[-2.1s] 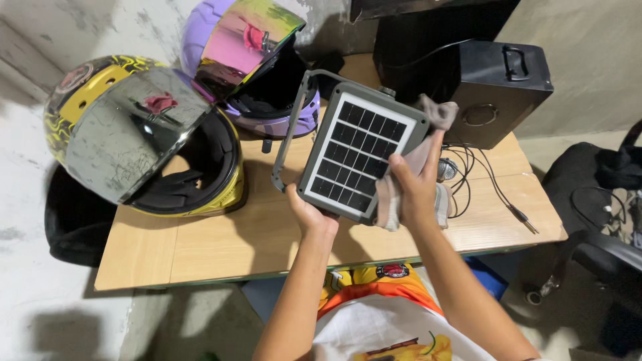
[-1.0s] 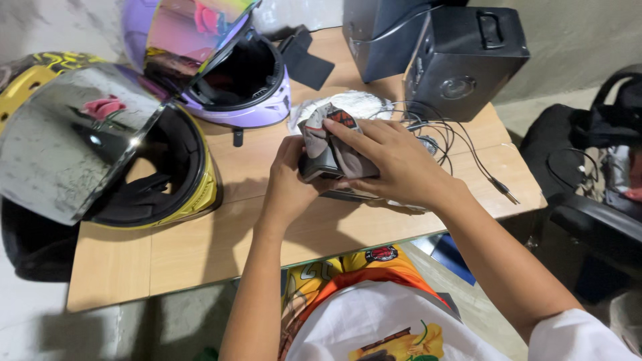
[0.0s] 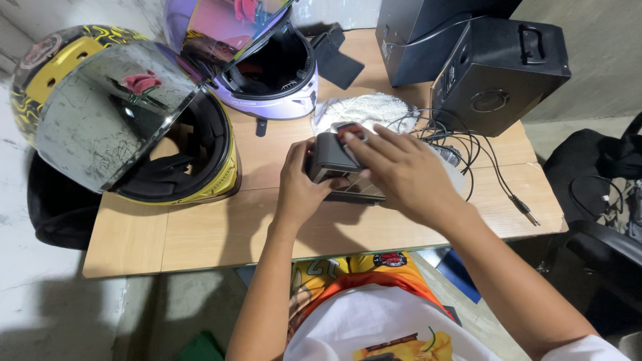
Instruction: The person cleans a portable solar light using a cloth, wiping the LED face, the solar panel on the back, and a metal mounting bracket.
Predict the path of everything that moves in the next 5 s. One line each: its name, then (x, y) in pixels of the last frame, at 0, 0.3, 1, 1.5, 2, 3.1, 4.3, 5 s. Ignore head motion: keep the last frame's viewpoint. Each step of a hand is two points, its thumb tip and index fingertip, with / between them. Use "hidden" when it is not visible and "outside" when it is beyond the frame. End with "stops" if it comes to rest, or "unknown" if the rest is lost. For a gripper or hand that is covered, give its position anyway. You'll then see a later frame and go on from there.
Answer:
gray portable solar light: (346, 167) (350, 172) (350, 174) (345, 175) (342, 178) (334, 182) (327, 182) (355, 179)
beige and mauve cloth: (369, 150) (410, 192) (415, 186) (413, 188) (410, 190) (405, 196) (415, 189) (395, 198)
left hand: (350, 181)/(318, 142) (342, 183)/(309, 149) (340, 187)/(310, 154) (335, 189)/(304, 157) (332, 194)/(302, 160) (328, 197)/(293, 152) (331, 195)/(314, 156) (338, 196)/(318, 153)
right hand: (363, 175)/(349, 134) (380, 153)/(373, 126) (379, 188)/(363, 122) (374, 189)/(362, 125) (375, 194)/(349, 131) (361, 200)/(336, 125) (337, 171)/(332, 142) (417, 158)/(399, 148)

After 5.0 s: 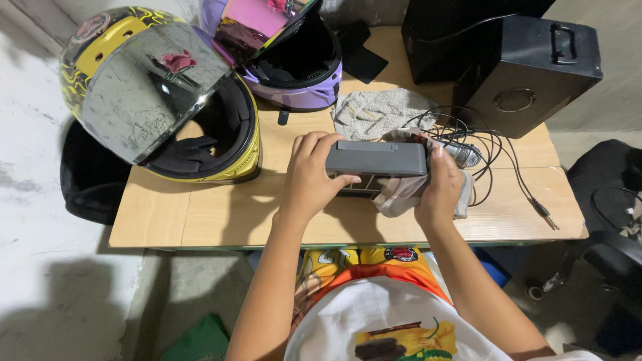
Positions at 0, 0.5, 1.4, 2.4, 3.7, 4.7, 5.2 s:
gray portable solar light: (375, 166) (383, 167) (342, 171) (335, 174) (335, 177) (326, 180) (326, 184)
beige and mauve cloth: (413, 189) (473, 167) (457, 166) (445, 167) (404, 181) (407, 177) (397, 174)
left hand: (358, 182)/(341, 139) (383, 188)/(385, 133) (321, 149)/(309, 160) (313, 151)/(315, 170) (305, 159)/(300, 172) (303, 186)/(287, 170) (301, 191)/(288, 178)
right hand: (439, 149)/(421, 140) (536, 151)/(520, 129) (524, 139)/(508, 123) (494, 135)/(480, 123) (374, 148)/(371, 130) (323, 159)/(321, 134) (299, 182)/(292, 172)

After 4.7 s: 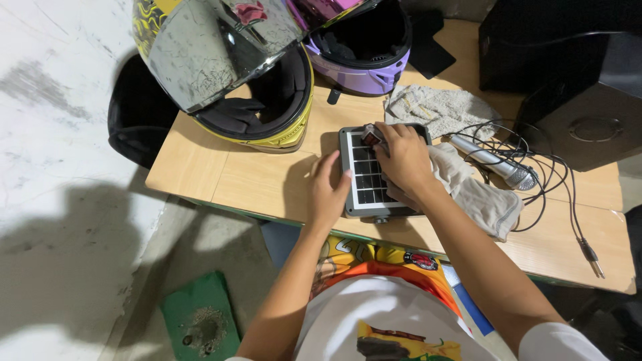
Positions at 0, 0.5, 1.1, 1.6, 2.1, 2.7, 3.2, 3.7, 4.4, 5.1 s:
gray portable solar light: (373, 171) (371, 175) (374, 176) (375, 176) (374, 175) (376, 176) (385, 175) (393, 175) (388, 170) (389, 169)
beige and mauve cloth: (461, 188) (452, 182) (449, 182) (449, 183) (455, 189) (454, 185) (464, 188) (477, 202) (466, 206) (456, 203)
left hand: (348, 172)/(335, 152) (344, 177)/(333, 161) (378, 229)/(340, 173) (376, 223)/(340, 175) (373, 222)/(339, 177) (374, 222)/(340, 179) (381, 227)/(367, 163) (381, 227)/(368, 163) (379, 221)/(358, 156) (369, 222)/(355, 165)
right hand: (375, 149)/(378, 123) (346, 167)/(341, 156) (354, 163)/(350, 151) (351, 157)/(348, 147) (352, 173)/(347, 162) (365, 134)/(365, 123) (388, 136)/(389, 127) (411, 153)/(414, 141) (387, 220)/(376, 207) (380, 165)/(376, 154)

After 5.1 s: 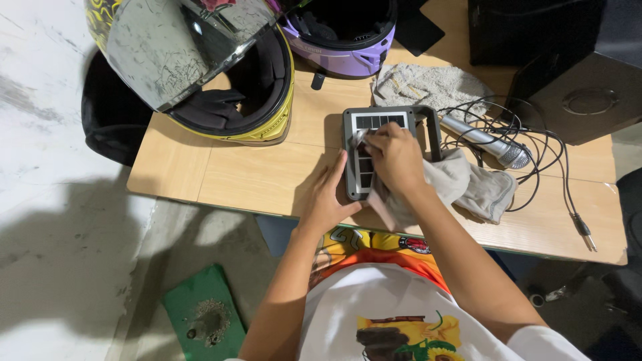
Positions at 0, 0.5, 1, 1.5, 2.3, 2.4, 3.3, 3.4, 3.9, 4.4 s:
gray portable solar light: (379, 152) (378, 152) (379, 153) (386, 153) (390, 150) (391, 151) (396, 155) (399, 156) (406, 152) (399, 153)
beige and mauve cloth: (448, 183) (448, 182) (452, 182) (456, 186) (472, 193) (476, 194) (544, 195) (556, 187) (534, 170) (557, 167)
left hand: (361, 208)/(343, 150) (361, 203)/(344, 149) (362, 203)/(345, 150) (368, 200)/(348, 151) (368, 202)/(357, 158) (365, 202)/(354, 161) (368, 194)/(362, 158) (371, 190)/(366, 158) (402, 154)/(398, 127) (383, 115)/(379, 102)
right hand: (370, 148)/(364, 137) (364, 145)/(357, 132) (366, 144)/(360, 125) (416, 138)/(413, 124) (386, 176)/(368, 160) (388, 180)/(368, 165) (512, 151)/(508, 146) (589, 143)/(588, 131) (514, 172)/(516, 155) (448, 175)/(460, 169)

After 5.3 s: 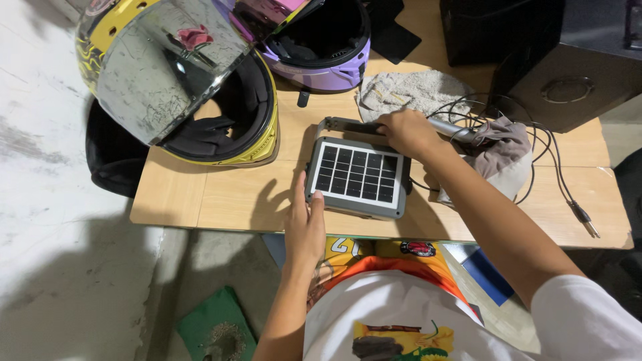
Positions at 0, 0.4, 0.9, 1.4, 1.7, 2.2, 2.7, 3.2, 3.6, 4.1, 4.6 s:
beige and mauve cloth: (496, 160) (496, 160) (474, 157) (444, 176) (446, 183) (458, 188) (453, 187) (447, 176) (432, 166) (400, 149) (432, 152)
left hand: (318, 194)/(302, 172) (303, 198)/(286, 177) (318, 168)/(310, 150) (319, 169)/(307, 148) (321, 166)/(313, 147) (358, 217)/(342, 161) (361, 208)/(318, 149) (360, 209)/(316, 151) (359, 209)/(305, 151) (359, 208)/(305, 154) (357, 204)/(303, 153)
right hand: (379, 129)/(380, 126) (437, 164)/(437, 132) (506, 119)/(509, 122) (376, 165)/(380, 130) (392, 190)/(385, 170) (396, 178)/(394, 159) (385, 175)/(383, 154) (375, 175)/(369, 157) (353, 157)/(349, 140) (326, 157)/(319, 141) (365, 141)/(366, 126)

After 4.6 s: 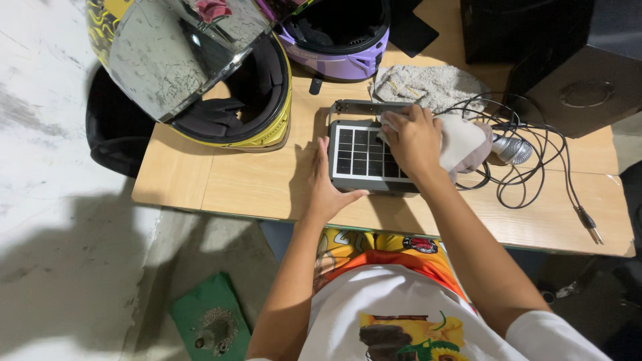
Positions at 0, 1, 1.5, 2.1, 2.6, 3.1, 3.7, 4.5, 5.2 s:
gray portable solar light: (373, 154) (381, 151) (378, 150) (383, 155) (382, 146) (385, 145) (387, 149) (378, 157) (380, 155)
beige and mauve cloth: (456, 143) (475, 151) (471, 148) (470, 146) (453, 151) (444, 180) (452, 137) (426, 167) (427, 170)
left hand: (367, 193)/(317, 137) (365, 193)/(337, 141) (333, 132)/(317, 116) (333, 125)/(328, 115) (342, 149)/(330, 136) (344, 147)/(333, 139) (348, 145)/(332, 140) (383, 153)/(362, 125) (388, 155)/(378, 125)
right hand: (381, 130)/(383, 115) (428, 143)/(424, 129) (423, 134)/(429, 126) (437, 133)/(441, 121) (473, 125)/(474, 109) (468, 170)/(471, 156) (469, 98)/(473, 85) (399, 152)/(397, 134) (397, 146)/(395, 129)

